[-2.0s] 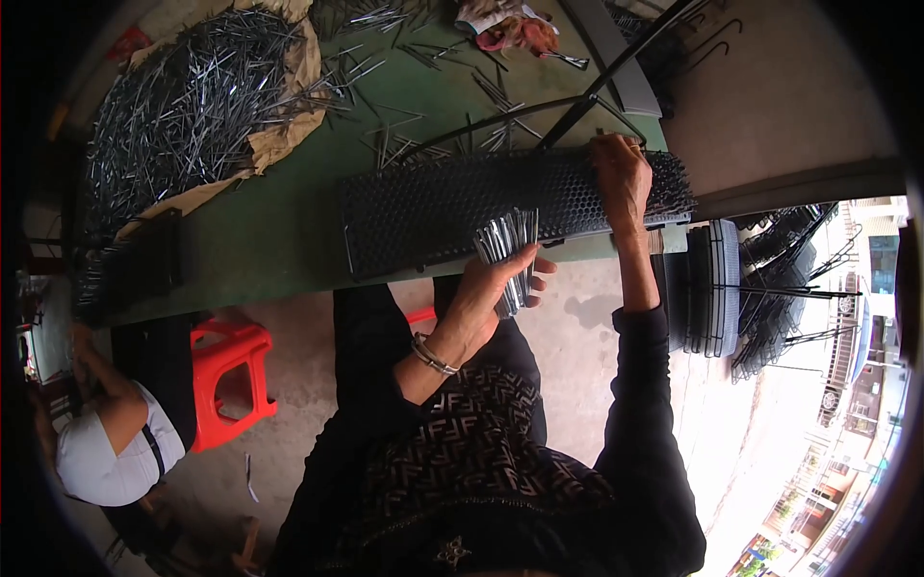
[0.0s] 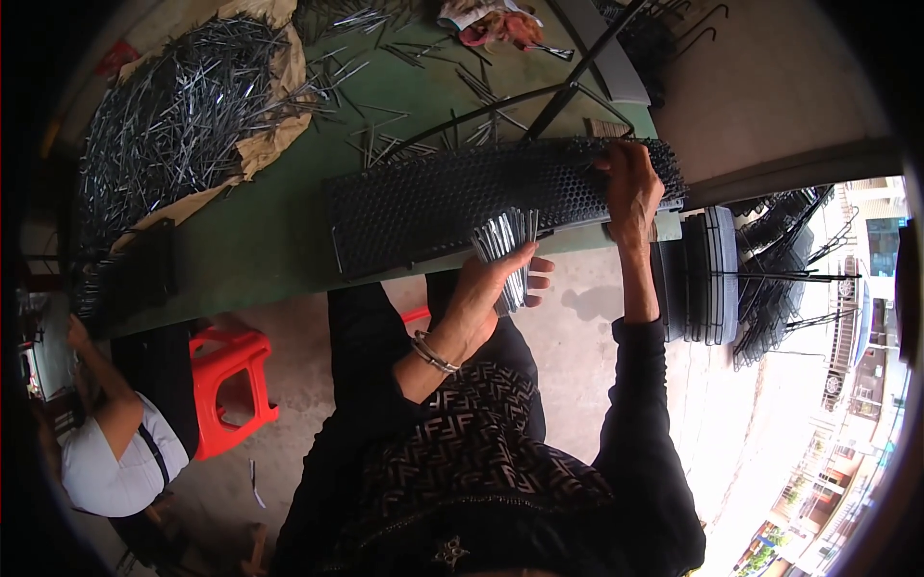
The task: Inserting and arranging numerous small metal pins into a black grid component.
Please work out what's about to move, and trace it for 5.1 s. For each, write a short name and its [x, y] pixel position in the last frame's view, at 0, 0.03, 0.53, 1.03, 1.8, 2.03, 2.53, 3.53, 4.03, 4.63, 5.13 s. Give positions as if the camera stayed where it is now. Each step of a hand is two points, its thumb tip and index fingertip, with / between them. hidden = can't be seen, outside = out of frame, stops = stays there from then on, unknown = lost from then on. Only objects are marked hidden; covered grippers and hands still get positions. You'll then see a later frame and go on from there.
bundle of silver metal pins: [507, 254] [507, 253] [509, 253] [511, 257] [500, 258] [504, 259] [511, 261] [513, 260] [516, 269] [525, 270] [510, 264]
small pinch of metal pins: hidden hidden hidden [542, 242] [559, 234] [615, 184] [614, 178] hidden hidden hidden hidden
small pinch of metal pins: hidden hidden hidden hidden hidden hidden hidden hidden hidden [555, 255] [622, 193]
left hand: [532, 244]/[537, 246] [532, 244]/[537, 247] [533, 245]/[536, 247] [538, 253]/[543, 253] [534, 250]/[535, 246] [532, 246]/[539, 244] [537, 250]/[543, 249] [536, 252]/[541, 252] [545, 264]/[548, 260] [552, 266]/[555, 262] [534, 251]/[540, 252]
right hand: [618, 149]/[614, 145] [617, 150]/[614, 146] [589, 158]/[591, 141] [549, 231]/[541, 227] [598, 211]/[592, 206] [638, 174]/[637, 168] [630, 164]/[626, 159] [580, 187]/[581, 176] [556, 238]/[550, 235] [572, 238]/[562, 239] [642, 179]/[637, 171]

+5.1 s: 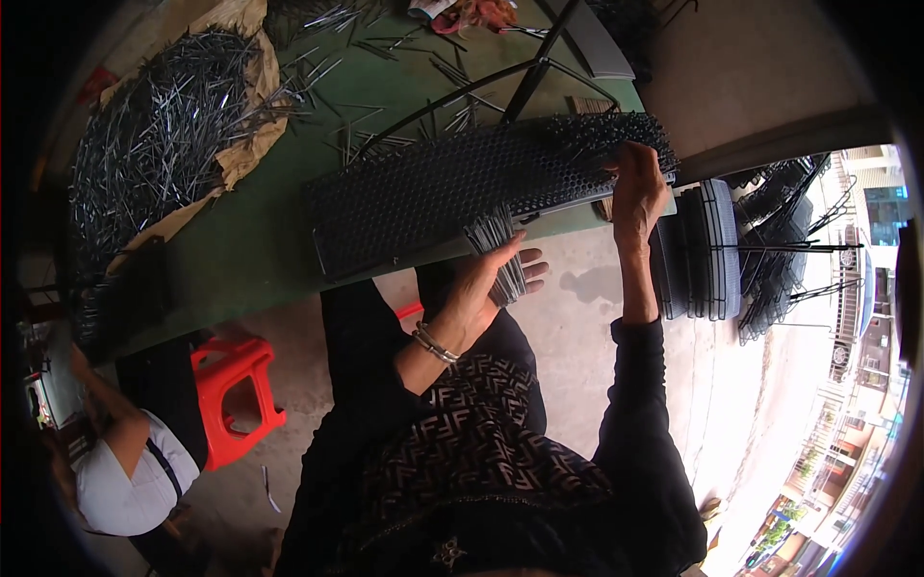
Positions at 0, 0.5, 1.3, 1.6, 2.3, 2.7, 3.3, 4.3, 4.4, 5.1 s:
small pinch of metal pins: hidden hidden hidden hidden hidden [541, 240] [578, 215] hidden hidden hidden
left hand: [519, 236]/[527, 236] [522, 243]/[528, 242] [527, 250]/[533, 250] [528, 252]/[534, 254] [535, 248]/[538, 249] [538, 253]/[543, 251] [518, 238]/[526, 239] [527, 244]/[530, 245] [530, 245]/[533, 245] [509, 229]/[516, 228]
right hand: [627, 153]/[622, 146] [628, 150]/[622, 144] [617, 148]/[616, 140] [609, 149]/[604, 142] [601, 162]/[604, 153] [548, 225]/[537, 210] [612, 195]/[607, 195] [612, 170]/[619, 155] [591, 181]/[594, 166] [597, 146]/[594, 141]

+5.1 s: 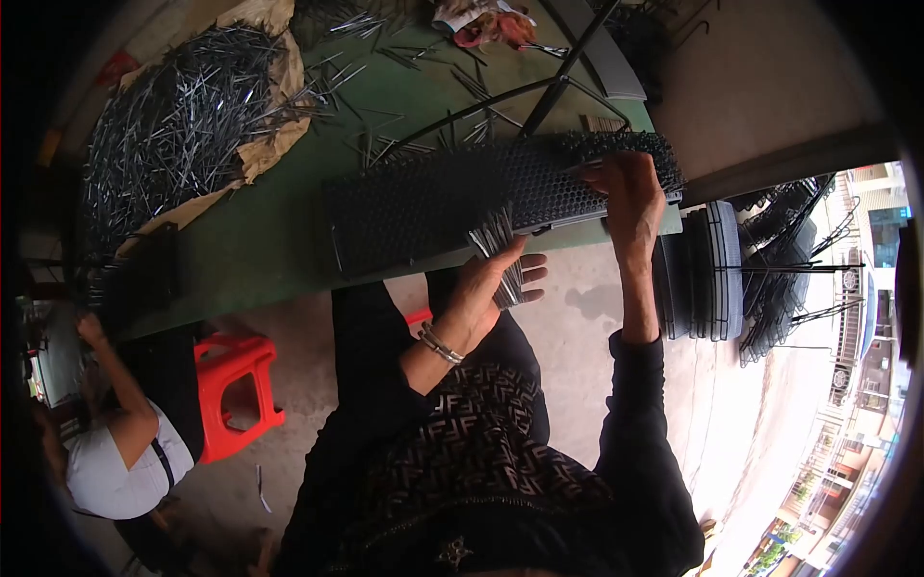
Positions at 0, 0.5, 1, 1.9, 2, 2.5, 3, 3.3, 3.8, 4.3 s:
small pinch of metal pins: [583, 169] [571, 142] hidden hidden hidden hidden hidden hidden hidden hidden
small pinch of metal pins: hidden hidden hidden [536, 230] [537, 231] [541, 237] [585, 157] [584, 155] [581, 151] hidden
right hand: [611, 163]/[608, 158] [583, 135]/[586, 133] [562, 131]/[565, 121] [545, 204]/[536, 215] [546, 204]/[535, 213] [562, 213]/[551, 211] [605, 139]/[601, 135] [598, 140]/[595, 136] [588, 141]/[585, 139] [573, 143]/[582, 132]

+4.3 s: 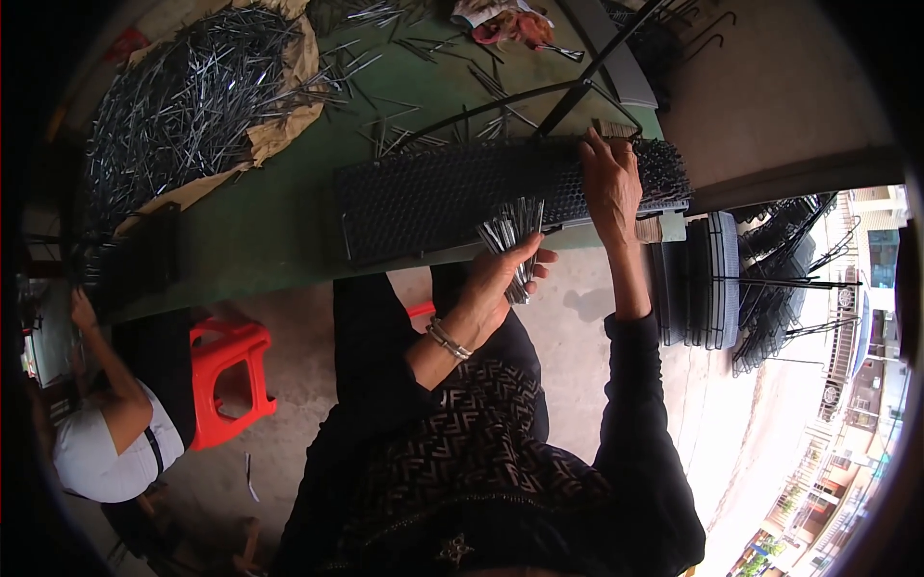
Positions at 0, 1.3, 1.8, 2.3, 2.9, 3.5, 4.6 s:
bundle of silver metal pins: [513, 247] [509, 251] [513, 252] [514, 253] [518, 250] [530, 262] [513, 251]
small pinch of metal pins: hidden hidden hidden hidden hidden [562, 239] [621, 195]
left hand: [539, 236]/[541, 241] [534, 235]/[541, 242] [533, 243]/[542, 243] [535, 242]/[540, 249] [541, 243]/[547, 250] [557, 258]/[556, 259] [531, 241]/[544, 240]
right hand: [585, 145]/[594, 135] [629, 174]/[624, 168] [624, 160]/[621, 154] [620, 161]/[616, 157] [596, 167]/[604, 153] [574, 221]/[567, 227] [642, 176]/[638, 171]

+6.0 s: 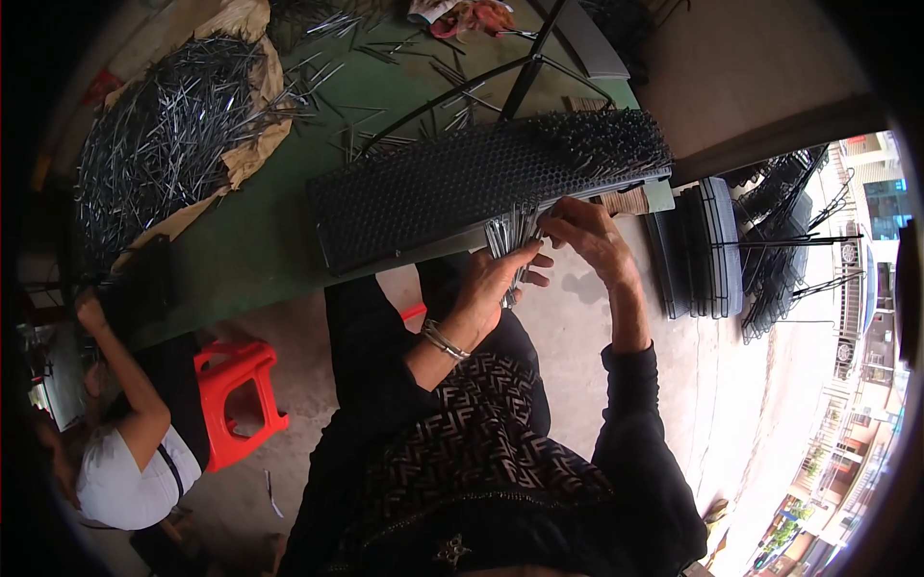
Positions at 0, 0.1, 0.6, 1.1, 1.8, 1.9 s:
small pinch of metal pins: [536, 234] [541, 234] [599, 189] [597, 180] hidden hidden
left hand: [540, 244]/[539, 243] [539, 241]/[538, 242] [516, 230]/[524, 234] [509, 228]/[519, 233] [527, 227]/[533, 233] [526, 227]/[533, 232]
right hand: [546, 223]/[547, 226] [555, 219]/[554, 220] [635, 170]/[634, 169] [616, 167]/[610, 166] stops

